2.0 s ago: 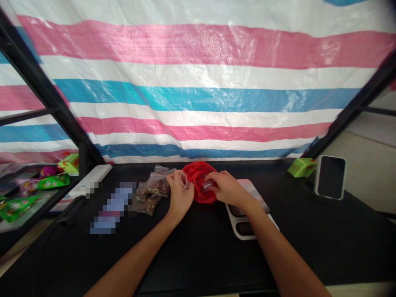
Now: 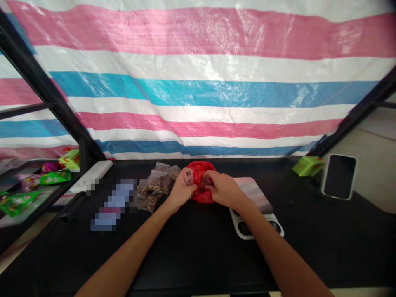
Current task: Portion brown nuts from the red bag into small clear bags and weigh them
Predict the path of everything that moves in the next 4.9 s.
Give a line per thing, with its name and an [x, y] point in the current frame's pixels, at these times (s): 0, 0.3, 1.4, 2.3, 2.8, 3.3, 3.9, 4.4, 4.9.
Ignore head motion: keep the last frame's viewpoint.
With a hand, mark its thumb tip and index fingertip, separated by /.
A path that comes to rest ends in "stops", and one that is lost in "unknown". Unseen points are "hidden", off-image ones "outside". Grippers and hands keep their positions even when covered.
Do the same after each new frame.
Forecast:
left hand: [197, 187]/[195, 176] [192, 181]/[191, 173] [198, 180]/[191, 172] [192, 188]/[192, 169] [195, 188]/[192, 170] [191, 185]/[191, 170] [194, 183]/[191, 169] [195, 182]/[192, 171] [192, 179]/[191, 169]

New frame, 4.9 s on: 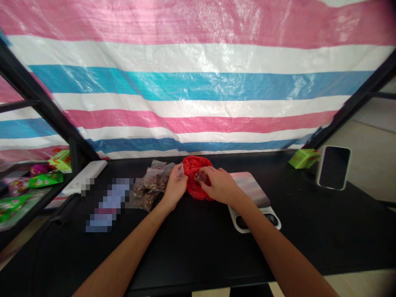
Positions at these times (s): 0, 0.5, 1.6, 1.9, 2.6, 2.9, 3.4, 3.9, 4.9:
red plastic bag of nuts: [197, 177] [196, 176] [197, 174] [197, 176] [196, 172] [196, 172] [195, 173] [193, 170] [184, 172]
small clear zip bag: [179, 172] [178, 172] [178, 172] [176, 172] [173, 171] [174, 172] [174, 168] [167, 168] [194, 183]
small clear scoop cup: [200, 177] [201, 177] [204, 177] [204, 178] [204, 177] [204, 177] [208, 176] stops
right hand: [202, 182]/[200, 175] [205, 184]/[200, 175] [209, 182]/[206, 176] [207, 183]/[203, 178] [211, 183]/[206, 178] [207, 183]/[202, 177] [209, 182]/[207, 177] stops

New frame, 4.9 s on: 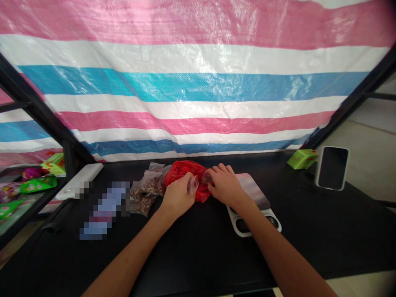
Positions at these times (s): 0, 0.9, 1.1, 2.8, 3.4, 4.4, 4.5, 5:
red plastic bag of nuts: [186, 176] [186, 176] [186, 176] [186, 176] [196, 189] [197, 203] [193, 207] [190, 215]
small clear zip bag: [193, 185] [190, 180] [188, 180] [196, 170] [244, 195] [244, 195] [244, 195] [239, 193]
small clear scoop cup: [207, 178] [199, 172] [197, 178] hidden hidden hidden hidden hidden
left hand: [192, 187]/[194, 186] [192, 183]/[192, 181] [194, 183]/[193, 181] [181, 169]/[181, 157] [189, 185]/[199, 177] [201, 208]/[212, 189] [202, 204]/[207, 182] [202, 185]/[206, 172]
right hand: [209, 182]/[207, 176] [204, 178]/[198, 168] [201, 183]/[191, 174] [204, 177]/[199, 166] [211, 211]/[193, 198] [265, 202]/[241, 181] [262, 206]/[239, 181] [251, 198]/[235, 181]

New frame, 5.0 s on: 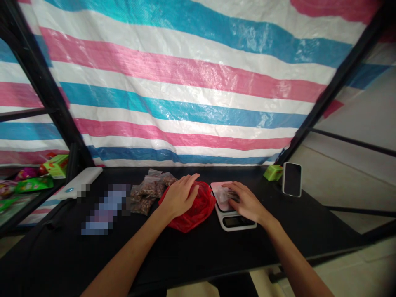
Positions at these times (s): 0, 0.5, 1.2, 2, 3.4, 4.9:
small clear zip bag: [226, 196] [199, 185] [198, 182] [192, 186] [206, 169] [210, 175]
small clear zip bag: hidden [169, 179] [169, 179] [169, 179] [165, 175] [189, 182]
left hand: [198, 187]/[201, 177] [199, 190]/[198, 177] [197, 193]/[199, 181] [197, 197]/[198, 185] [174, 173]/[174, 171] [195, 183]/[192, 188]
right hand: [235, 201]/[223, 187] [205, 189]/[193, 179] [208, 187]/[200, 172] [201, 180]/[202, 168] [216, 169]/[218, 168] [195, 186]/[198, 177]

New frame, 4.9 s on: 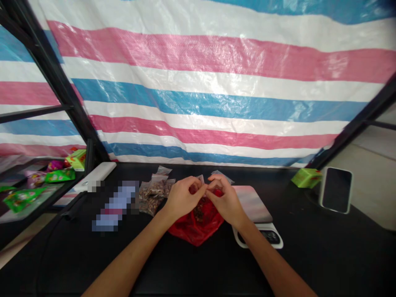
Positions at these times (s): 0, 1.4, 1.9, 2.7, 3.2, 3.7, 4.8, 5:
small clear zip bag: [200, 185] [204, 188] [201, 187] [203, 190] [204, 189] [203, 183] [207, 175] [207, 175]
small clear zip bag: [161, 177] [161, 177] [161, 177] [161, 177] [161, 177] [161, 177] [161, 177] [172, 175]
left hand: [206, 186]/[203, 191] [200, 194]/[195, 198] [197, 173]/[196, 185] [207, 208]/[206, 179] [208, 207]/[209, 186] [205, 194]/[207, 181] [170, 178]/[165, 173] [171, 178]/[170, 177]
right hand: [206, 190]/[210, 180] [207, 192]/[206, 182] [208, 191]/[205, 182] [209, 188]/[208, 177] [212, 189]/[208, 178] [217, 183]/[216, 170] [227, 178]/[223, 174] [228, 178]/[222, 176]

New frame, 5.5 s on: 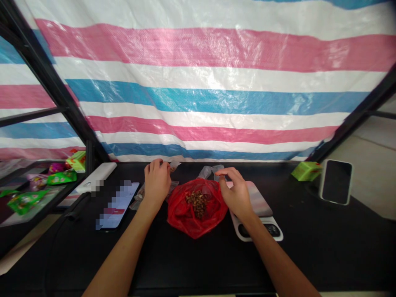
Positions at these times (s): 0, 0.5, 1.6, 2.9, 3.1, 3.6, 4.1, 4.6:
small clear zip bag: [173, 166] [201, 175] [204, 187] [210, 182] [204, 182] [201, 190] [206, 189] [208, 188]
left hand: [168, 168]/[170, 167] [190, 181]/[199, 178] [207, 193]/[205, 198] [200, 194]/[195, 195] [206, 195]/[196, 182] [201, 198]/[199, 183] [203, 200]/[203, 181] [206, 203]/[207, 177]
right hand: [222, 176]/[216, 176] [213, 177]/[212, 170] [206, 185]/[206, 173] [208, 182]/[211, 165] [204, 188]/[208, 166] [206, 187]/[205, 171] [204, 191]/[203, 175] [206, 188]/[208, 171]

